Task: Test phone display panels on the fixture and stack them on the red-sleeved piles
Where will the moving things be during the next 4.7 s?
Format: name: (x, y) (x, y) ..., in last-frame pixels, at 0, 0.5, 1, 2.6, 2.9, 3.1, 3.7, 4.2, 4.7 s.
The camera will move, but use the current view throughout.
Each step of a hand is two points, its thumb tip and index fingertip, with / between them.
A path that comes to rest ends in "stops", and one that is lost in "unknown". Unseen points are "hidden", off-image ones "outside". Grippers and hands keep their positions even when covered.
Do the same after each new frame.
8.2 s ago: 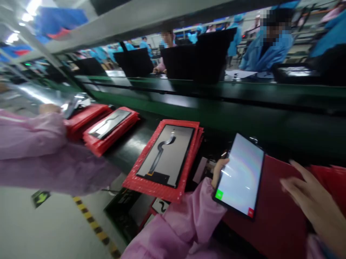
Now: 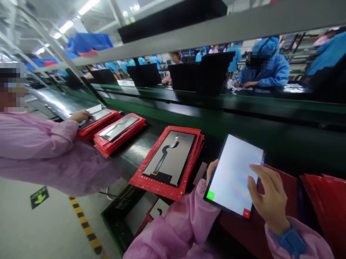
display panel with flex cable: (236, 176) (246, 186) (261, 199) (287, 205) (264, 201) (262, 200) stops
right hand: (248, 177)/(246, 163) (262, 176)/(264, 162) (297, 194)/(266, 165) (312, 202)/(314, 185) (286, 195)/(286, 183) (273, 190)/(272, 186) (239, 179)/(240, 186) stops

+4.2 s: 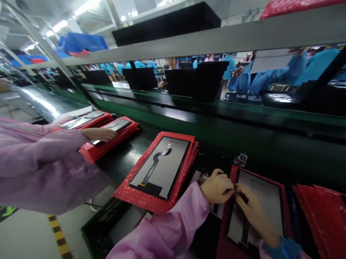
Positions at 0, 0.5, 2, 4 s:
left hand: (233, 192)/(229, 194) (233, 191)/(229, 193) (238, 248)/(232, 207) unknown
right hand: (234, 193)/(233, 197) (233, 192)/(233, 198) (280, 175)/(278, 177) (237, 162)/(239, 152)

